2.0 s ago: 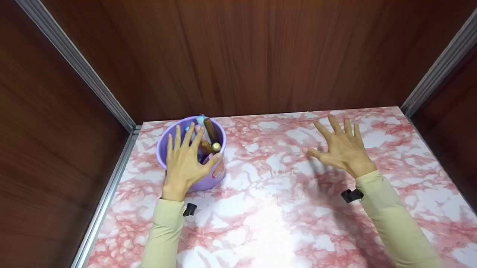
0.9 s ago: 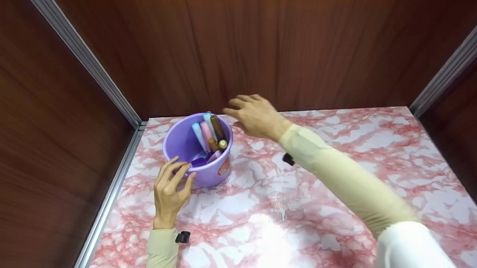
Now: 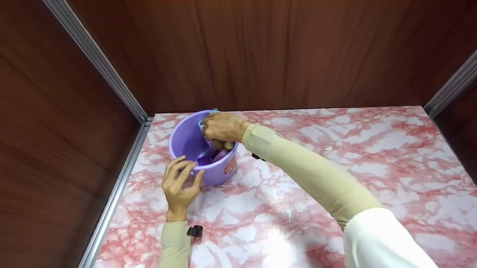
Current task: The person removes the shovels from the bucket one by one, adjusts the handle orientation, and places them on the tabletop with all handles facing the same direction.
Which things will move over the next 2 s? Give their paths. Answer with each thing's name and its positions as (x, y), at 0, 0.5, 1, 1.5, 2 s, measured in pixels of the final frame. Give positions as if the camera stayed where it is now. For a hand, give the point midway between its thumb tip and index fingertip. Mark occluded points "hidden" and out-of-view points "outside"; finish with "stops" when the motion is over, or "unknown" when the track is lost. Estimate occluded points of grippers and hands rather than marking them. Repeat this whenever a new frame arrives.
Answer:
pointed purple shovel with pink handle: (215, 135) (214, 137) (214, 138) (218, 132) (226, 124)
right hand: (218, 139) (221, 139) (223, 130) (215, 118) (221, 103)

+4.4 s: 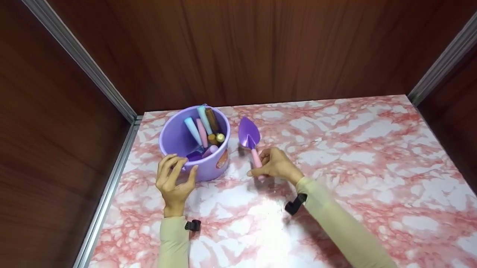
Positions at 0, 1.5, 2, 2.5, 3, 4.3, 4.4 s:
pointed purple shovel with pink handle: (252, 146) (249, 157) (245, 153) stops
tapered light blue shovel: (195, 134) (195, 134) (195, 134) (195, 134) (195, 134) (202, 122) (202, 122)
right hand: (257, 167) (254, 177) (258, 165) (247, 136) (216, 122) (200, 139) (200, 138)

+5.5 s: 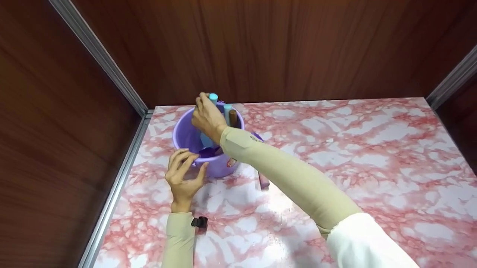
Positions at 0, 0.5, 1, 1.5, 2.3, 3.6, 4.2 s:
tapered light blue shovel: (209, 121) (213, 112) (232, 109) (263, 117) (282, 140) (281, 151) (282, 149)
right hand: (207, 115) (215, 102) (254, 109) (271, 131) (282, 153) (284, 163) (282, 162)

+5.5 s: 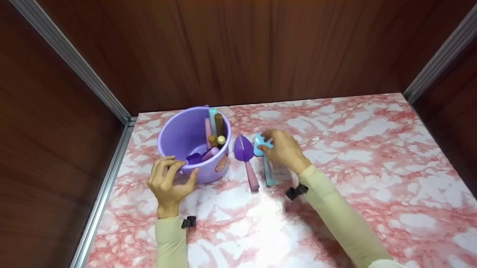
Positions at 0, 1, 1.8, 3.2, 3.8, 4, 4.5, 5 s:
square purple shovel with pink handle: (208, 132) hidden hidden (205, 122) (204, 128) (208, 120) (227, 102) (257, 107)
right hand: (263, 140) (195, 130) (199, 139) (200, 119) (207, 103) (214, 99) (244, 94) (279, 109)

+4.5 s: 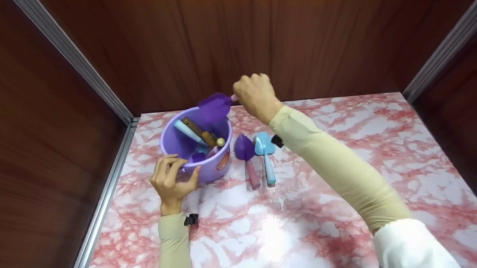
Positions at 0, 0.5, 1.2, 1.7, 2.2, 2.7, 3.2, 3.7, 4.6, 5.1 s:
square purple shovel with pink handle: (228, 101) (259, 105) (277, 126) (286, 137) (286, 143) (290, 148) (290, 150) (290, 151) (281, 145) (281, 145)
right hand: (245, 93) (279, 108) (285, 140) (289, 149) (287, 156) (290, 158) (291, 160) (290, 160) (293, 162) (268, 132)

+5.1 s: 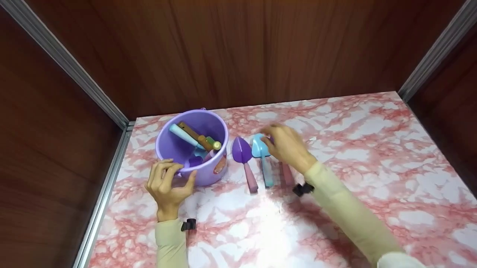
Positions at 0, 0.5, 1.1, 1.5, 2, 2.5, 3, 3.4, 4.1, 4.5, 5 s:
rounded light blue shovel: (189, 138) (189, 138) (180, 134) (189, 131) (198, 129) (194, 126) (194, 123) (209, 112) (235, 110) (252, 115) (282, 121)
right hand: (265, 134) (201, 130) (188, 149) (189, 147) (202, 132) (201, 126) (189, 114) (215, 100) (255, 107) (268, 122) (291, 134)

